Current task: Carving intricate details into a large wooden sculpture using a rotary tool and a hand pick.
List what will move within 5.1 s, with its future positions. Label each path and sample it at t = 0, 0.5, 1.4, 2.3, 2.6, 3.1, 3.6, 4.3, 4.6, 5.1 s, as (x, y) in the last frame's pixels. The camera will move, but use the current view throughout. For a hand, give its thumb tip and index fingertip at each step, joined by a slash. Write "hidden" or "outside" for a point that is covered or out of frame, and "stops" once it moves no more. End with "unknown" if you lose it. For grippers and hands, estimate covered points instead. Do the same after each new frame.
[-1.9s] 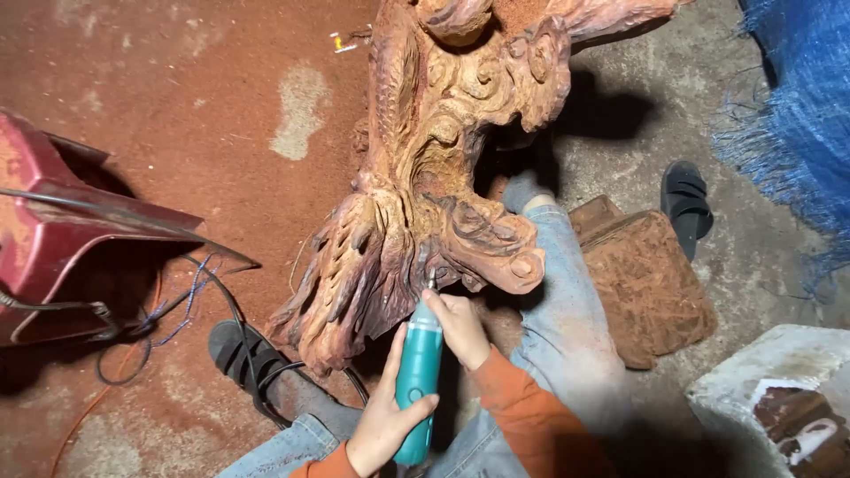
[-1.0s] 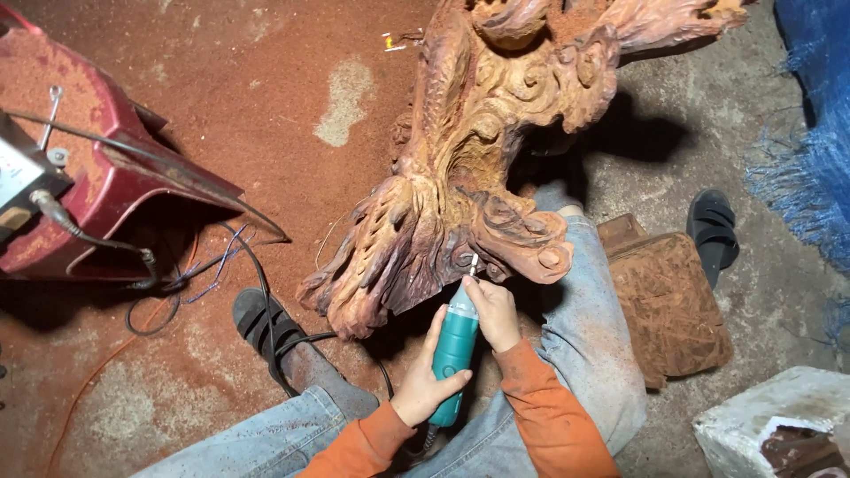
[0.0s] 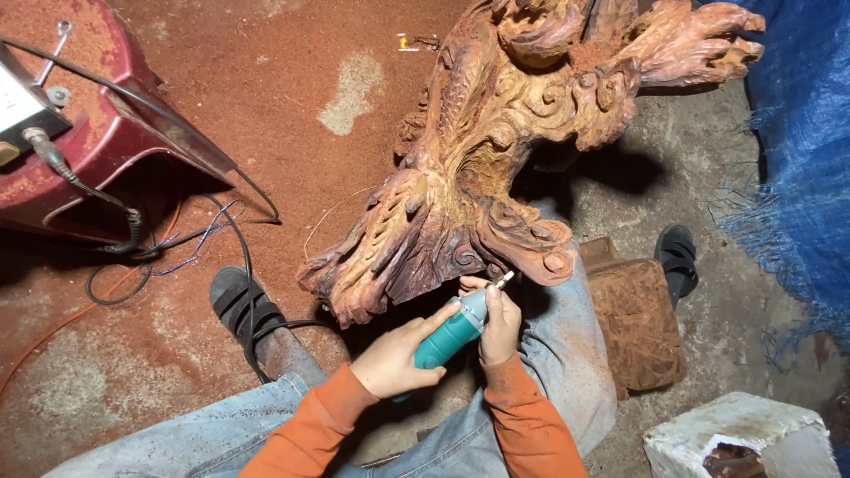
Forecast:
left hand: (438, 375)/(455, 304) (439, 366)/(451, 297) (449, 361)/(442, 290) (449, 369)/(447, 299) (446, 373)/(456, 301) (448, 374)/(460, 304) (447, 365)/(456, 297) (449, 366)/(455, 298) (451, 363)/(449, 292) (460, 359)/(447, 287)
right hand: (494, 289)/(467, 283) (489, 280)/(463, 277) (471, 268)/(452, 280) (478, 276)/(462, 274) (492, 282)/(473, 275) (497, 286)/(480, 290) (491, 284)/(470, 286) (492, 283)/(468, 286) (486, 275)/(465, 283) (476, 260)/(457, 284)

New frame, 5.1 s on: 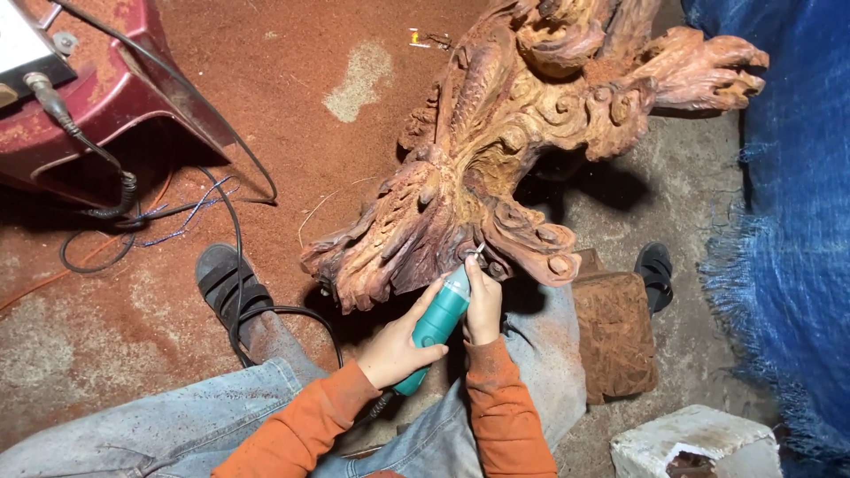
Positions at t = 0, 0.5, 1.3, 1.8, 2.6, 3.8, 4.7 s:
teal rotary tool: (438, 323) (436, 322) (541, 359) (562, 326) (574, 330) (592, 320) (589, 310)
left hand: (452, 351)/(442, 279) (456, 344)/(442, 274) (535, 353)/(560, 346) (535, 306)/(560, 310) (545, 307)/(573, 316) (577, 301)/(617, 297) (557, 284)/(597, 276)
right hand: (471, 256)/(449, 278) (469, 250)/(457, 281) (509, 283)/(524, 306) (517, 257)/(544, 270) (531, 261)/(562, 268) (516, 261)/(549, 267) (521, 263)/(564, 266)

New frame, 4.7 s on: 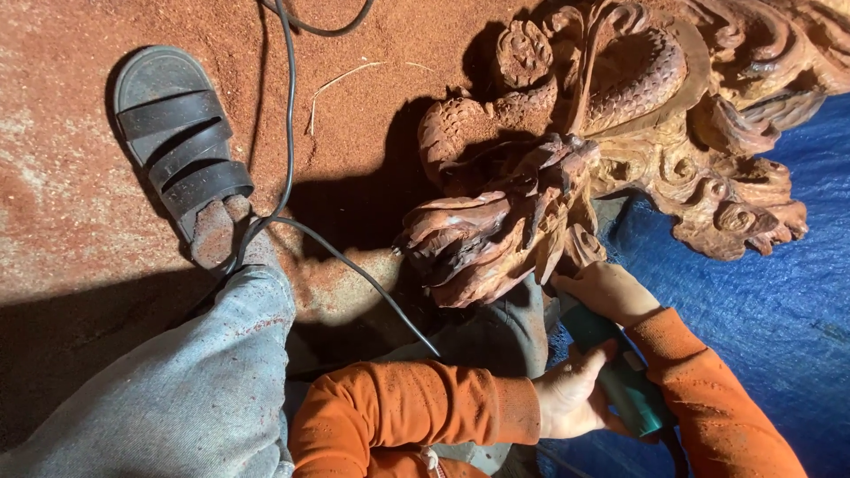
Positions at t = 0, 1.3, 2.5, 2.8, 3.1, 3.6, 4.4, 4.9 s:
teal rotary tool: (612, 365) (582, 377) (475, 329) (471, 326) (470, 329) (463, 334) (437, 308) (431, 309)
left hand: (613, 339)/(643, 349) (587, 360)/(597, 371) (493, 351)/(462, 297) (488, 353)/(460, 303) (489, 353)/(461, 305) (480, 359)/(456, 311) (449, 340)/(446, 286) (434, 324)/(430, 275)
right hand: (554, 281)/(580, 301) (546, 292)/(561, 307) (509, 271)/(497, 275) (503, 272)/(492, 274) (502, 274)/(489, 274) (497, 280)/(485, 282) (482, 265)/(463, 260) (484, 271)/(463, 267)

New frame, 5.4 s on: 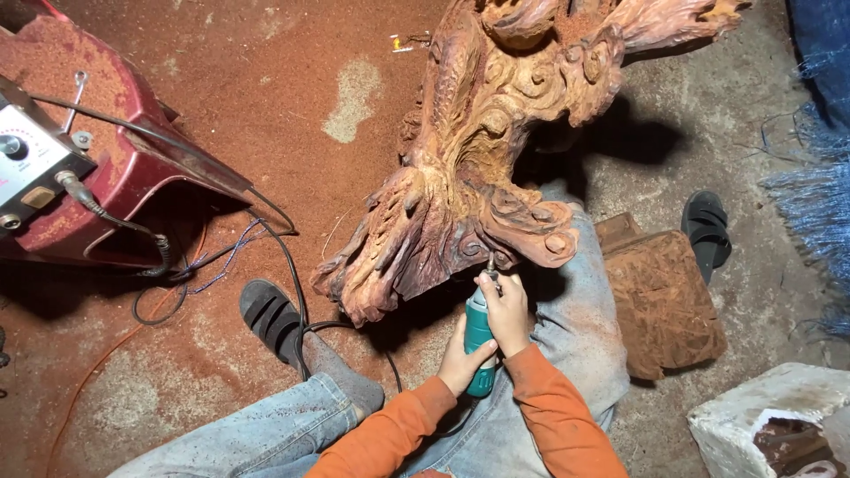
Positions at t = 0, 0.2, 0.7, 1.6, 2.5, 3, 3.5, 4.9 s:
teal rotary tool: (479, 339) (476, 341) (468, 346) (469, 349) (468, 339) (458, 352) (460, 343) (473, 354)
left hand: (493, 345)/(479, 309) (491, 346)/(478, 311) (481, 351)/(468, 319) (482, 353)/(469, 324) (483, 347)/(469, 311) (474, 356)/(459, 327) (476, 349)/(461, 320) (485, 357)/(469, 326)
right hand: (482, 279)/(479, 282) (479, 281)/(478, 282) (461, 285)/(461, 284) (462, 286)/(459, 292) (473, 281)/(470, 286) (458, 288)/(453, 299) (465, 279)/(460, 289) (472, 282)/(458, 289)

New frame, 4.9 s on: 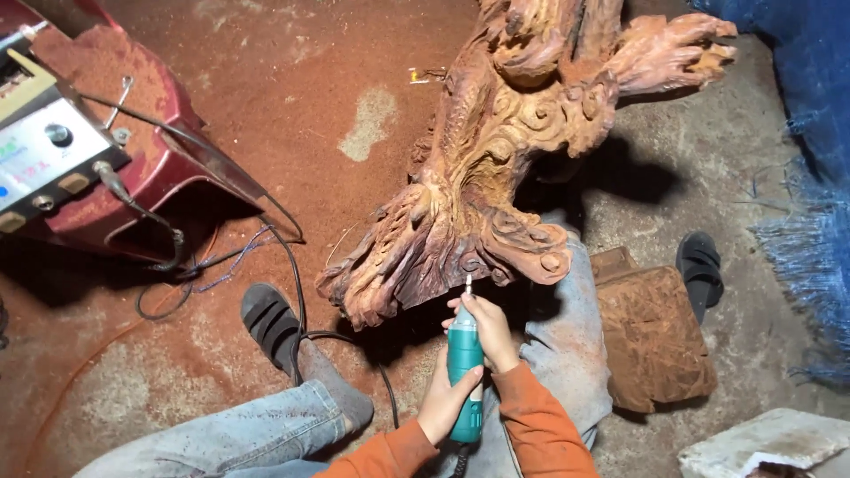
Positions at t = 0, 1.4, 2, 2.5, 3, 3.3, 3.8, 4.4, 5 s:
left hand: (477, 371)/(462, 342) (478, 366)/(471, 348) (484, 369)/(477, 354) (482, 377)/(474, 357) (483, 369)/(469, 336) stops
right hand: (466, 298)/(453, 306) (452, 300)/(452, 316) (451, 306)/(458, 321) (454, 312)/(452, 324) (477, 300)/(470, 307) (479, 296)/(469, 307) (470, 291)/(463, 306) (461, 294)/(457, 310) (455, 293)/(454, 309)

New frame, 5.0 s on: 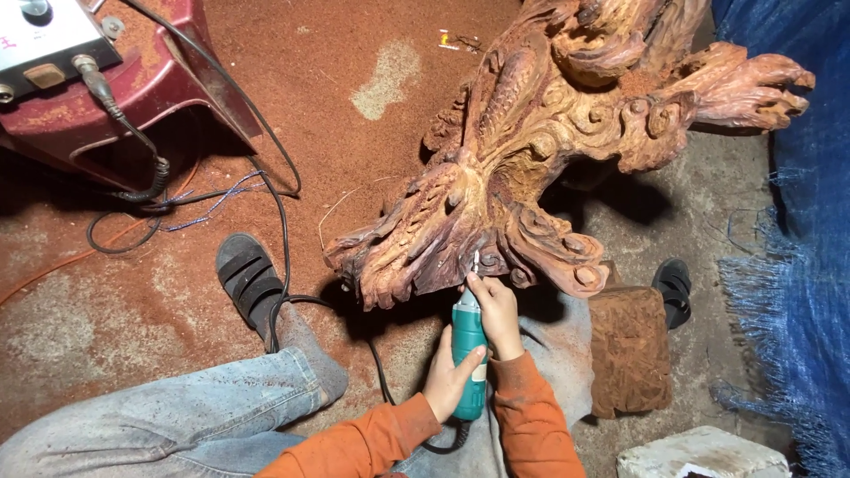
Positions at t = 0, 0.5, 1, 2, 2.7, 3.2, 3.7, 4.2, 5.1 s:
teal rotary tool: (469, 348) (488, 344) (492, 349) (493, 351) (504, 356) (502, 355) (500, 353) (482, 345) (483, 350)
left hand: (479, 350)/(468, 325) (498, 343)/(492, 329) (501, 345)/(494, 331) (503, 349)/(494, 338) (513, 348)/(505, 338) (509, 349)/(486, 342) (507, 350)/(491, 336) (493, 344)/(488, 333) (492, 341)/(482, 319)
right hand: (472, 278)/(464, 293) (482, 279)/(475, 290) (482, 280)/(474, 296) (478, 282)/(483, 306) (482, 287)/(486, 307) (476, 286)/(480, 300) (475, 287)/(478, 301) (479, 278)/(478, 296) (470, 276)/(469, 285)

